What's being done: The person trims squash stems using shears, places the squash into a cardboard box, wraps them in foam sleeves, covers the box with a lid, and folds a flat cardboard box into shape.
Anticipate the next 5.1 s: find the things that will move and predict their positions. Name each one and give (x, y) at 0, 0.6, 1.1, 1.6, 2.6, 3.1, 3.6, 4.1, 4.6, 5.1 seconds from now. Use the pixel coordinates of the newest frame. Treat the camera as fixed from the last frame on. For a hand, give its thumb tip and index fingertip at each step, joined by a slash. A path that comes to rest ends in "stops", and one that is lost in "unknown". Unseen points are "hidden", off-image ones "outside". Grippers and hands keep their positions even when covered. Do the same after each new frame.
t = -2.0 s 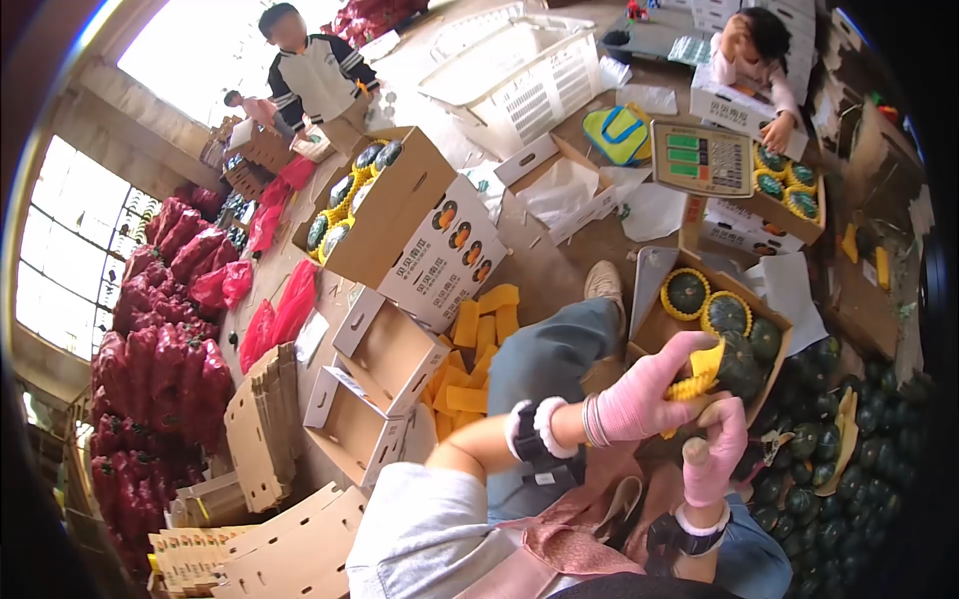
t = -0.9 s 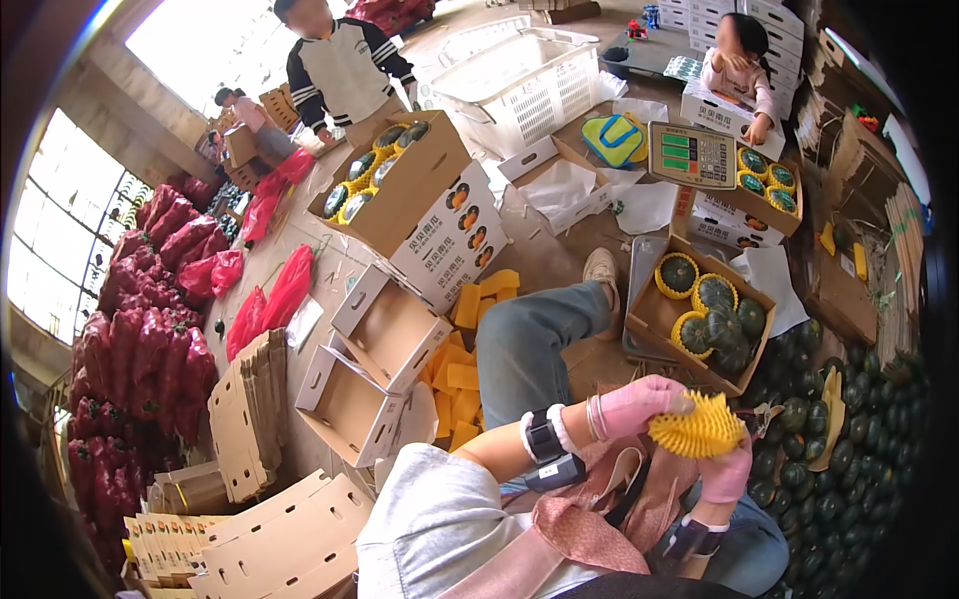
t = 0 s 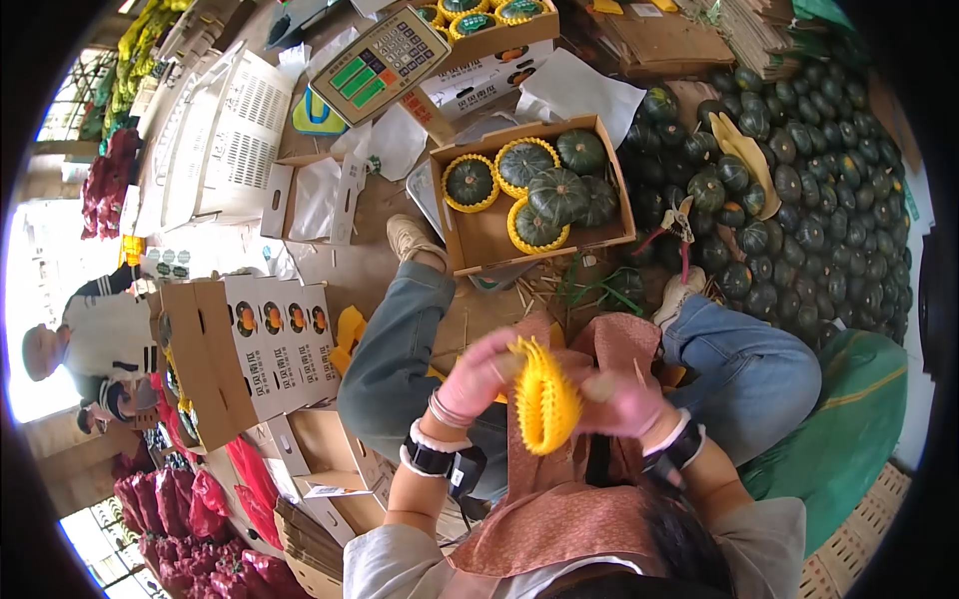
dark green squash: (557, 196) (557, 196) (557, 196) (529, 218) (532, 217) (530, 213) (531, 207) (476, 241) (472, 237) (485, 235)
yellow foam net sleeve: (544, 397) (560, 200) (524, 209) (530, 219) (533, 216) (532, 214) (533, 205) (484, 248) (469, 240) (486, 236)
left hand: (520, 364)/(538, 354) (530, 193)/(529, 193) (490, 202)/(492, 202) (492, 202)/(500, 207) (530, 232)/(510, 189) (520, 231)/(509, 189) (523, 241)/(498, 203) (469, 273)/(457, 258) (464, 269)/(458, 257) (487, 263)/(456, 231)
right hand: (584, 385)/(551, 390) (582, 178)/(585, 175) (547, 185)/(551, 178) (549, 179)/(561, 185) (570, 218)/(546, 187) (570, 212)/(546, 181) (521, 228)/(543, 168) (478, 263)/(462, 223) (471, 264)/(469, 210) (593, 226)/(574, 180)

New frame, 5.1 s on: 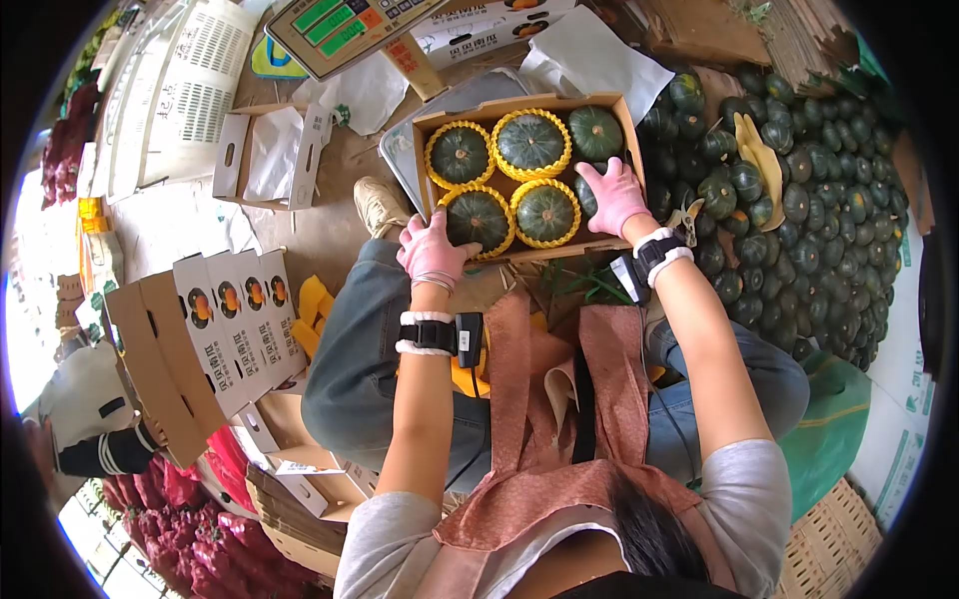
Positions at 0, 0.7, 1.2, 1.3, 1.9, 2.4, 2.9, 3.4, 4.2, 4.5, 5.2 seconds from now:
dark green squash: (593, 195) (515, 222) (515, 222) (515, 222) (515, 222) (515, 222) (515, 222) (515, 222) (515, 222) (515, 222) (555, 218)
yellow foam net sleeve: hidden hidden (514, 334) (501, 335) (561, 298) (555, 308) (590, 340) (547, 410) (529, 223) (531, 240) (555, 213)
left hand: (475, 252)/(439, 211) (448, 299)/(436, 284) (537, 367)/(549, 355) (532, 368)/(537, 358) (573, 321)/(554, 313) (527, 325)/(535, 311) (574, 373)/(565, 358) (518, 362)/(535, 352) (501, 202)/(501, 198) (509, 202)/(509, 193) (518, 181)/(515, 182)
right hand: (598, 221)/(584, 166) (559, 257)/(567, 246) (535, 320)/(534, 313) (523, 321)/(521, 315) (580, 292)/(559, 291) (581, 311)/(576, 285) (611, 307)/(587, 295) (578, 407)/(554, 409) (558, 210)/(567, 198) (558, 229)/(559, 222) (583, 176)/(589, 178)

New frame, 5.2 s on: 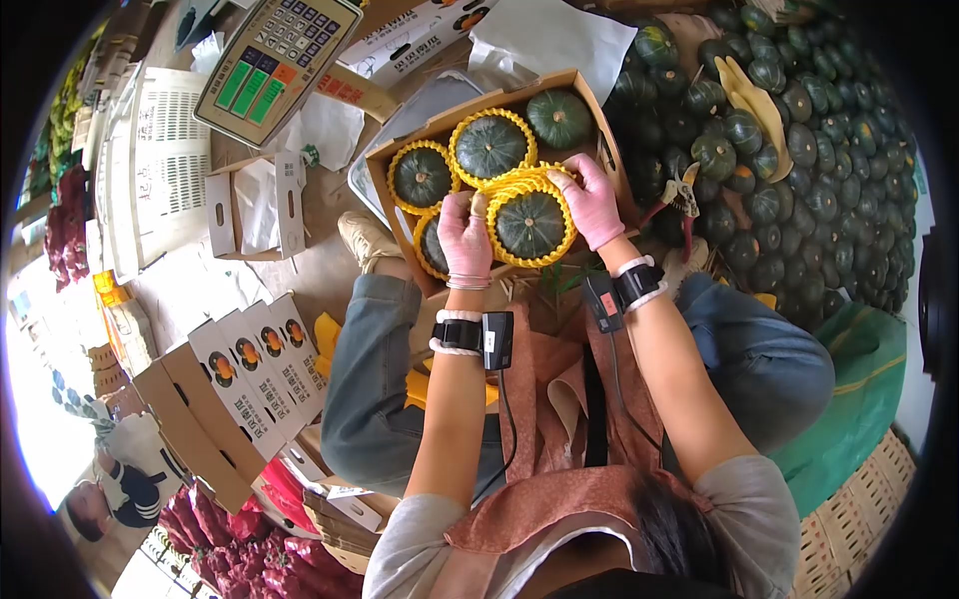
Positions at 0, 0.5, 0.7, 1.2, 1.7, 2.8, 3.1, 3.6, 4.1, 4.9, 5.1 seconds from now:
dark green squash: (530, 225) (532, 226) (530, 221) (600, 180) (567, 189) (585, 198) stops
dark green squash: (559, 118) (559, 118) (559, 118) (559, 118) (559, 118) (559, 114) (579, 201) (586, 210) stops
yellow foam net sleeve: (529, 219) (531, 220) (529, 218) (597, 180) (561, 190) (583, 196) stops
yellow foam net sleeve: hidden hidden hidden hidden hidden hidden hidden (291, 396) (486, 484) (605, 451) (607, 438)
left hand: (479, 196)/(479, 197) (530, 239)/(507, 197) (538, 258)/(501, 191) (567, 217)/(548, 177) (548, 232)/(531, 189) (340, 397)/(329, 384) (371, 337)/(362, 347) (286, 401)/(288, 396) (508, 512)/(481, 492) (596, 452)/(586, 436) (597, 442)/(585, 431)
right hand: (551, 173)/(559, 172) (572, 229)/(563, 203) (568, 223)/(565, 192) (580, 202)/(618, 134) (565, 219)/(561, 155) (554, 150)/(521, 95) (553, 237)/(538, 170) (475, 333)/(485, 302) (497, 509)/(511, 516) (614, 456)/(594, 422) (605, 443)/(600, 416)

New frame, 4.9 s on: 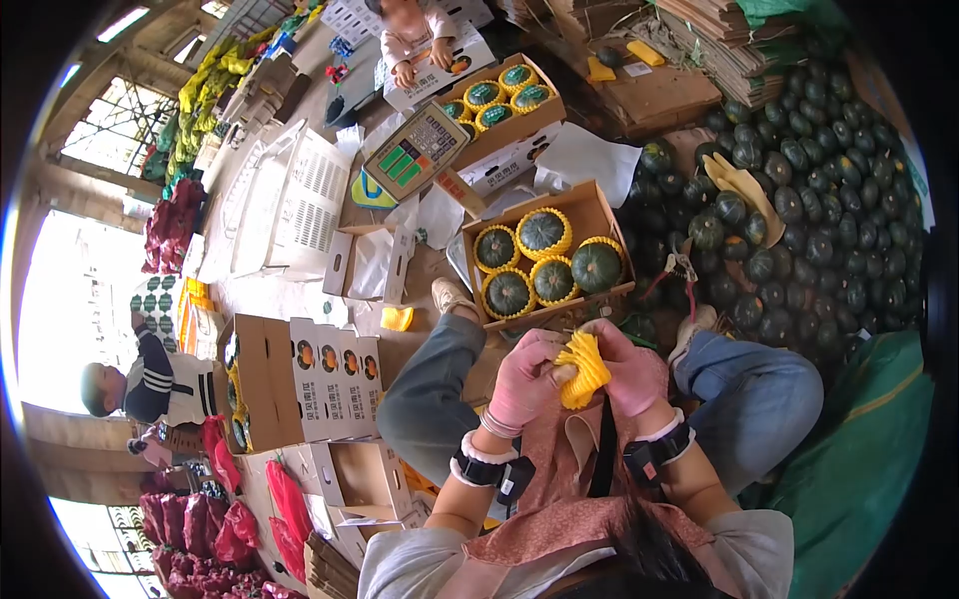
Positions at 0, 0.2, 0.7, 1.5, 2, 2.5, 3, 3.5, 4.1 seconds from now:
dark green squash: (596, 267) (596, 267) (596, 267) (596, 267) (554, 283) (546, 276) (546, 276) (574, 201) (585, 218)
yellow foam net sleeve: (581, 368) (586, 369) (602, 367) (543, 287) (552, 279) (544, 271) (545, 274) (567, 199) (581, 217)
left hand: (574, 369)/(568, 357) (579, 371)/(570, 360) (569, 341)/(597, 353) (523, 278)/(520, 273) (519, 261)/(520, 269) (544, 291)/(530, 259) (543, 302)/(525, 262) (549, 224)/(538, 201) (553, 225)/(546, 194)
right hand: (586, 363)/(571, 339) (583, 367)/(580, 349) (644, 323)/(620, 325) (554, 269)/(557, 259) (563, 247)/(570, 248) (569, 278)/(556, 257) (570, 273)/(559, 251) (564, 221)/(575, 172) (577, 241)/(569, 201)

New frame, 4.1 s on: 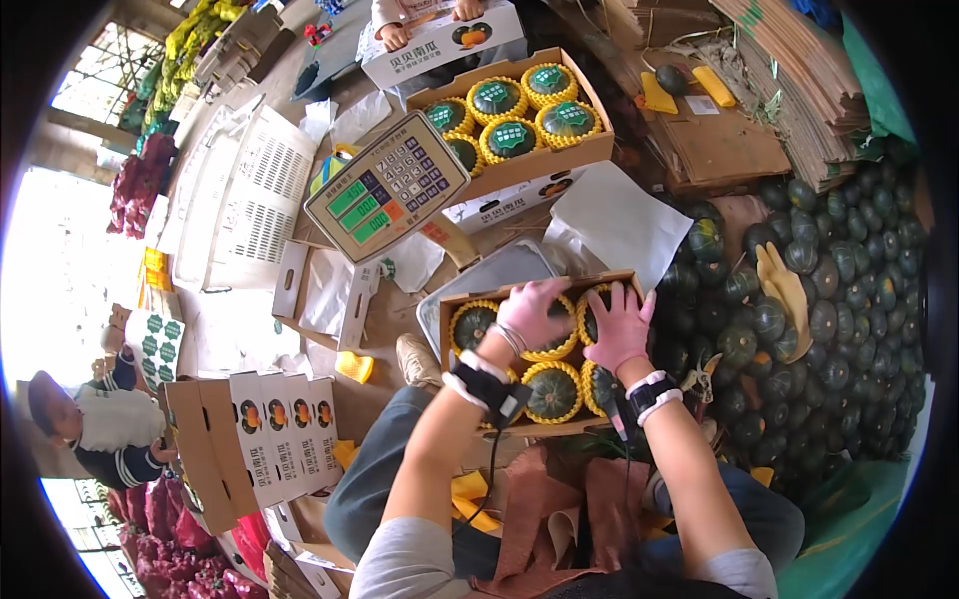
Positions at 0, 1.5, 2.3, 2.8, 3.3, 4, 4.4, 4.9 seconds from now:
dark green squash: (485, 390) (485, 390) (485, 390) (485, 390) (496, 423) (499, 437) (500, 436) (485, 424)
dark green squash: (604, 388) (604, 388) (604, 388) (604, 388) (615, 415) (620, 427) (618, 415) (599, 384)
dark green squash: (607, 314) (611, 318) (609, 322) (609, 322) (613, 350) (616, 365) (607, 353) (575, 324)
yellow foam net sleeve: (483, 390) (483, 390) (483, 390) (483, 390) (496, 423) (499, 437) (499, 436) (485, 424)
yellow foam net sleeve: (599, 388) (599, 388) (599, 388) (599, 388) (615, 420) (619, 429) (617, 416) (599, 385)
yellow foam net sleeve: (602, 313) (606, 313) (608, 320) (608, 320) (614, 348) (616, 363) (609, 351) (577, 323)
open brown cardboard box: (542, 353) (542, 353) (542, 353) (547, 346) (551, 379) (555, 398) (550, 394) (529, 374)
digital platform scale: (470, 265) (470, 265) (470, 265) (470, 265) (470, 265) (464, 272) (466, 272) (448, 286)
left hand: (567, 324)/(565, 276) (561, 302)/(548, 236) (555, 475)/(552, 443) (463, 401)/(464, 394) (480, 437)/(477, 418) (436, 330)/(429, 322) (447, 331)/(455, 331) (449, 374)/(455, 361)
right hand: (592, 346)/(593, 292) (588, 358)/(607, 310) (585, 454)/(605, 432) (629, 401)/(629, 383) (640, 435)/(643, 411) (588, 453)/(578, 439) (588, 441)/(576, 432) (574, 417)/(562, 413)

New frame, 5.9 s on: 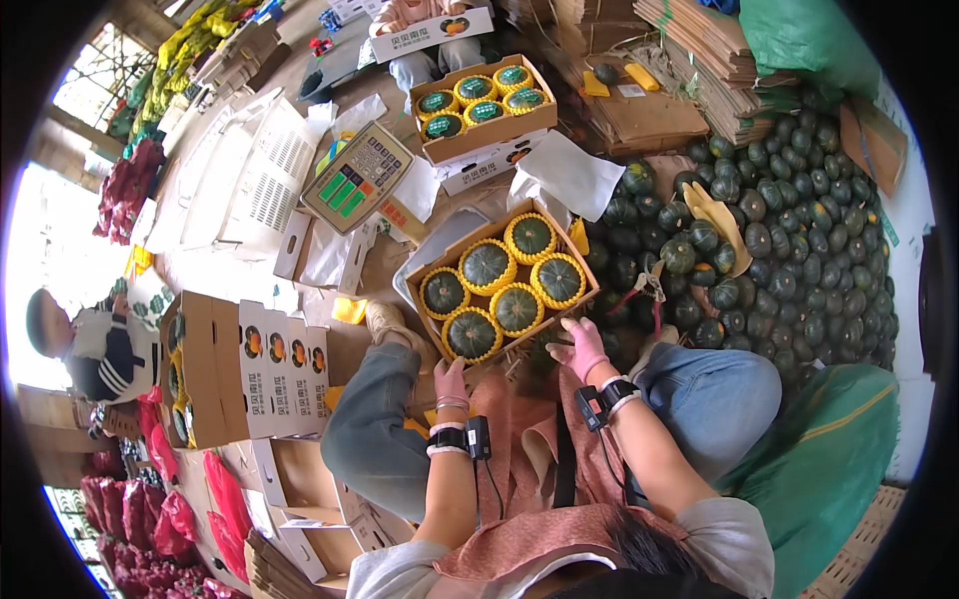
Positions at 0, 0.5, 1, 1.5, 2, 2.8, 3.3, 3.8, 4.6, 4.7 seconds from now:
left hand: (456, 356)/(447, 350) (466, 357)/(456, 354) (466, 355)/(454, 352) (466, 356)/(454, 352) (463, 356)/(451, 350) (466, 355)/(454, 352) (466, 355)/(454, 352) (471, 354)/(457, 351) (321, 475)/(309, 476) (345, 496)/(338, 495)
right hand: (566, 318)/(569, 317) (576, 335)/(583, 334) (567, 347)/(587, 331) (560, 353)/(581, 334) (558, 356)/(579, 336) (560, 357)/(581, 340) (560, 358)/(581, 339) (559, 357)/(579, 335) (550, 310)/(565, 298) (555, 302)/(581, 298)

